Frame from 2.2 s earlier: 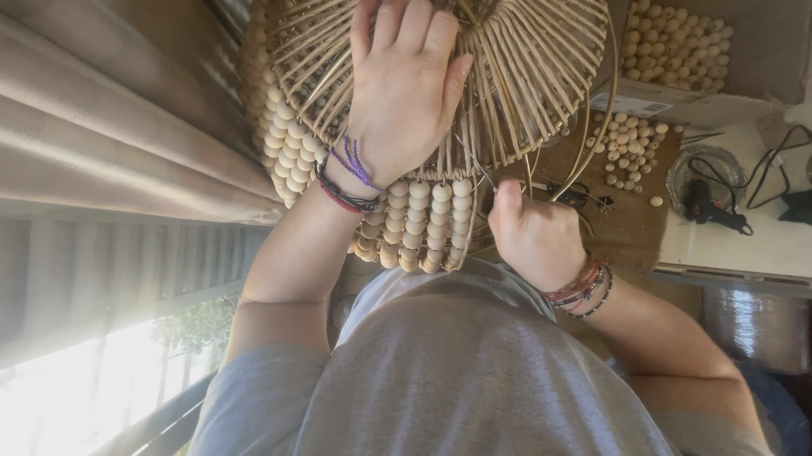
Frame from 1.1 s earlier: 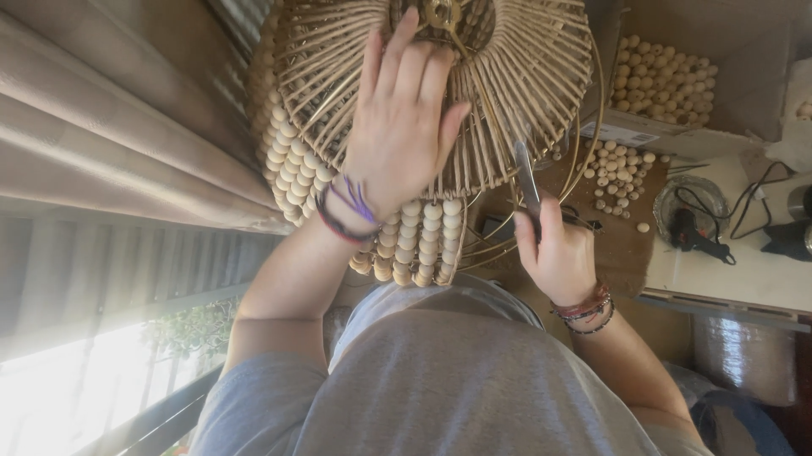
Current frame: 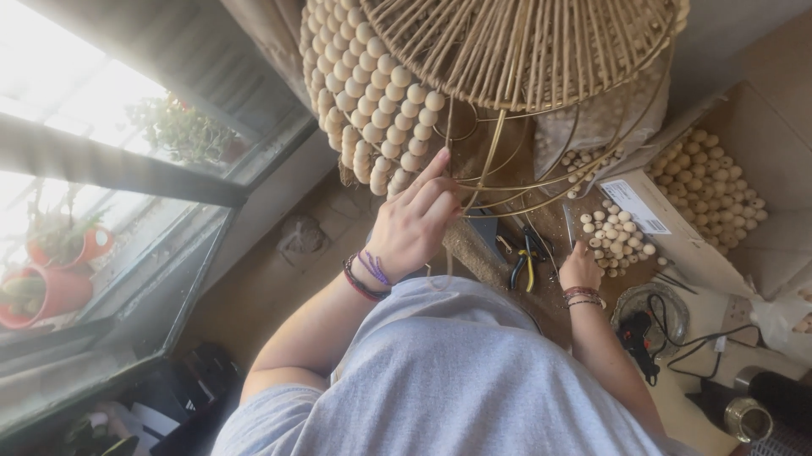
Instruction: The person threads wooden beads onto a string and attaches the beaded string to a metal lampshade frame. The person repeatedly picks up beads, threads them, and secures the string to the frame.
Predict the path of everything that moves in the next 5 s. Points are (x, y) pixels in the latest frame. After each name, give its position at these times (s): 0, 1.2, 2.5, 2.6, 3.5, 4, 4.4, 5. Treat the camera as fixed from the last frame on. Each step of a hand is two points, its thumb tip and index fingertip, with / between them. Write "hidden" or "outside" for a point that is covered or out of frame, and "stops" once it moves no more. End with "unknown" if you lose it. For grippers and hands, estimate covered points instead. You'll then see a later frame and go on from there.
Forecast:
beaded metal lampshade frame: (488, 89) (459, 8) (482, 19) (482, 22) (482, 25) outside (471, 31) (458, 39)
jute string: (449, 139) (479, 118) hidden hidden (481, 142) (489, 84) (476, 73) (468, 113)
left hand: (464, 209)/(457, 203) (464, 75)/(449, 57) (456, 76)/(461, 55) (456, 75)/(461, 55) (458, 75)/(459, 60) (482, 57)/(468, 70) (474, 126)/(470, 160) (445, 160)/(446, 192)
right hand: (570, 254)/(580, 244) (533, 102)/(533, 88) (533, 162)/(549, 149) (531, 165)/(548, 151) (497, 140)/(525, 132) (496, 118)/(478, 137) (479, 164)/(500, 196) (492, 146)/(510, 182)

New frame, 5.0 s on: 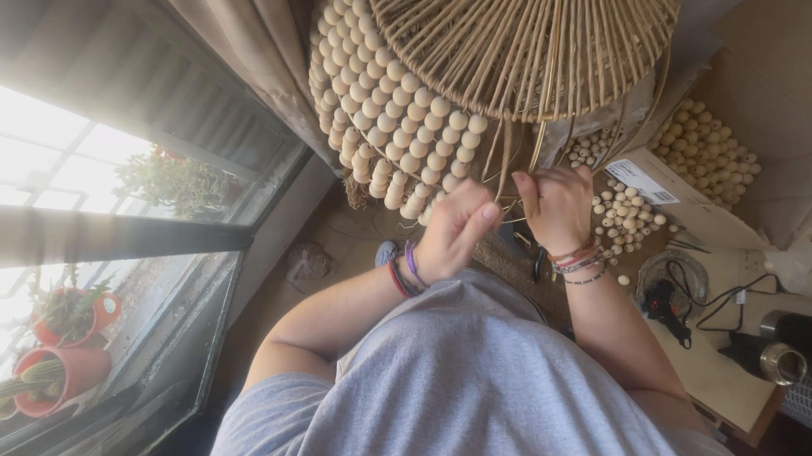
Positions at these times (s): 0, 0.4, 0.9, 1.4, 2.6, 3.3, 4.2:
beaded metal lampshade frame: (488, 95) (486, 106) (490, 140) (458, 222) stops
jute string: (505, 158) (494, 191) (520, 236) (503, 237) (474, 232) (490, 252) (480, 239)
left hand: (492, 207)/(492, 233) (500, 286)/(525, 281) (513, 287)/(512, 283) (474, 284)/(512, 282) (468, 291)/(482, 316) (474, 317)/(500, 307) (470, 305)/(484, 325)
right hand: (514, 174)/(533, 201) (509, 174)/(529, 200) (519, 183)/(541, 183) (520, 310)/(514, 323) (467, 338)/(464, 352) (488, 336)/(472, 338) (468, 350)/(465, 344)

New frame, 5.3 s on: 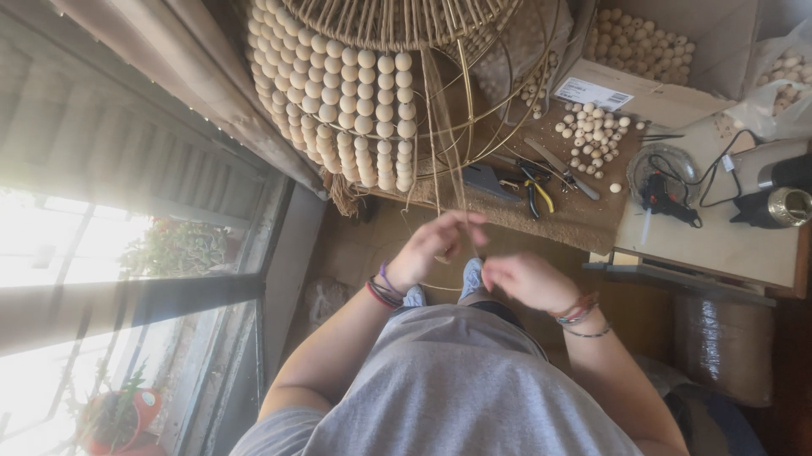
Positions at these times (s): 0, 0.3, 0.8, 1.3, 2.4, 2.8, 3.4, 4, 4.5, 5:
beaded metal lampshade frame: (400, 82) (400, 82) (400, 82) (400, 82) (400, 82) (400, 82) (368, 55) (353, 42) (357, 69) (357, 69)
jute string: (454, 177) (483, 179) (444, 183) (474, 190) (475, 191) (460, 196) (495, 143) (503, 116) (586, 140) (573, 126)
left hand: (453, 237)/(485, 219) (468, 261)/(484, 241) (451, 228)/(474, 243) (476, 253)/(477, 265) (466, 246)/(468, 259) (463, 261)/(466, 217) (457, 105)/(443, 114) (471, 117)/(464, 118) (533, 189)/(545, 151) (571, 76)/(572, 81)
right hand: (489, 271)/(486, 287) (498, 240)/(485, 256) (491, 289)/(496, 303) (483, 257)/(469, 237) (481, 252)/(467, 242) (479, 254)/(477, 273) (508, 203)/(499, 177) (515, 171)/(508, 149) (546, 147)/(536, 158) (582, 166)/(582, 158)

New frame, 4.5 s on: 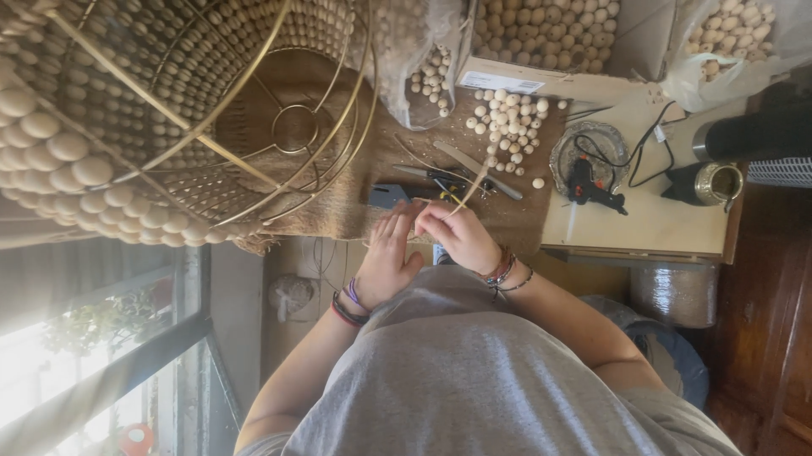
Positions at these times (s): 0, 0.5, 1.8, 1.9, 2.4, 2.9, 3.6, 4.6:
jute string: (467, 196) (463, 159) (409, 122) (413, 119) (431, 149) (457, 165) (453, 160) (523, 164)
left hand: (419, 256)/(425, 213) (437, 125)/(440, 128) (398, 119)/(395, 125) (399, 114)/(396, 124) (427, 148)/(422, 157) (455, 174)/(456, 178) (447, 167)/(451, 171) (519, 169)/(525, 187)
right hand: (419, 218)/(412, 227) (489, 185)/(489, 175) (401, 104)/(405, 89) (402, 109)/(405, 90) (442, 141)/(437, 127) (476, 133)/(474, 121) (459, 143)/(455, 136) (532, 162)/(526, 143)

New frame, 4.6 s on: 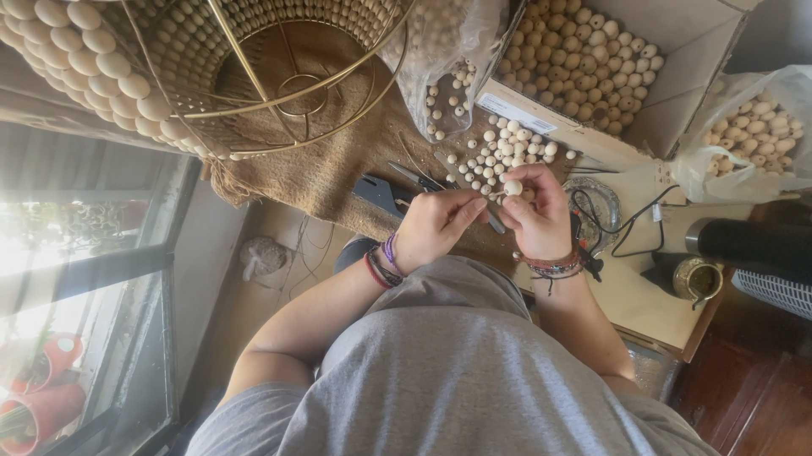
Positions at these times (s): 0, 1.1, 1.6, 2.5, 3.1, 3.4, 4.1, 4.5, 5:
jute string: (490, 195) (469, 191) (464, 195) (464, 187) (468, 195) (457, 194) (465, 200) (474, 208) (456, 192)
small wooden bead: (513, 187) (489, 179) (490, 183) hidden hidden hidden hidden hidden hidden
small wooden bead: (528, 196) (501, 205) hidden hidden (485, 194) (472, 198) (474, 203) (456, 187) (436, 168)
left hand: (483, 199)/(487, 219) (457, 191)/(459, 203) (454, 198)/(457, 209) (452, 188)/(462, 201) (461, 202)/(465, 210) (446, 182)/(467, 201) (468, 207)/(475, 220) (484, 213)/(484, 218) (448, 171)/(442, 172)
right hand: (505, 197)/(506, 177) (499, 175)/(477, 172) (492, 193)/(497, 175) (494, 178)/(485, 167) (490, 200)/(488, 181) (478, 204)/(471, 185) (479, 207)/(478, 194) (481, 203)/(480, 201) (537, 165)/(537, 164)

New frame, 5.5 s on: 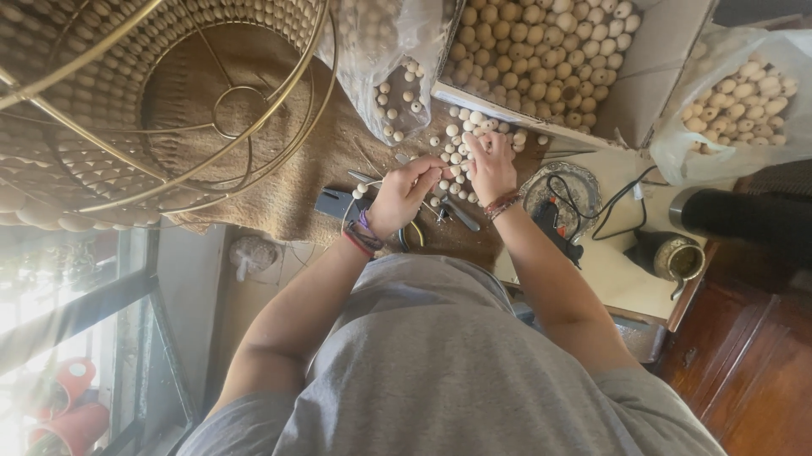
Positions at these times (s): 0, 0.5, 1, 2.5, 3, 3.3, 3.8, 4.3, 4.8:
jute string: (378, 184) (434, 190) (431, 217) (439, 227) (462, 218) (454, 212) (438, 212) (390, 200) (385, 194)
small wooden bead: (357, 194) (356, 216) (343, 245) hidden (347, 262) (335, 267) hidden hidden hidden
small wooden bead: (363, 187) (364, 211) (350, 240) hidden (349, 256) (337, 259) (329, 256) (321, 252) (314, 248)
round wooden bead: hidden (485, 155) (479, 187) hidden (373, 240) hidden hidden hidden (317, 238)
round wooden bead: hidden (485, 181) (479, 212) (474, 222) (484, 204) (483, 200) (436, 218) (378, 223) (320, 228)
left hand: (438, 170)/(450, 175) (435, 188)/(442, 196) (429, 215)/(432, 227) (433, 199)/(439, 210) (450, 221)/(451, 231) (439, 213)/(442, 222) (441, 218)/(455, 207) (387, 205)/(399, 207) (376, 204)/(391, 211)
right hand: (472, 161)/(468, 133) (487, 159)/(474, 145) (490, 191)/(459, 177) (473, 219)/(466, 207) (492, 209)/(478, 184) (498, 203)/(477, 184) (453, 212)/(448, 207) (432, 169)/(426, 162) (430, 172)/(425, 165)

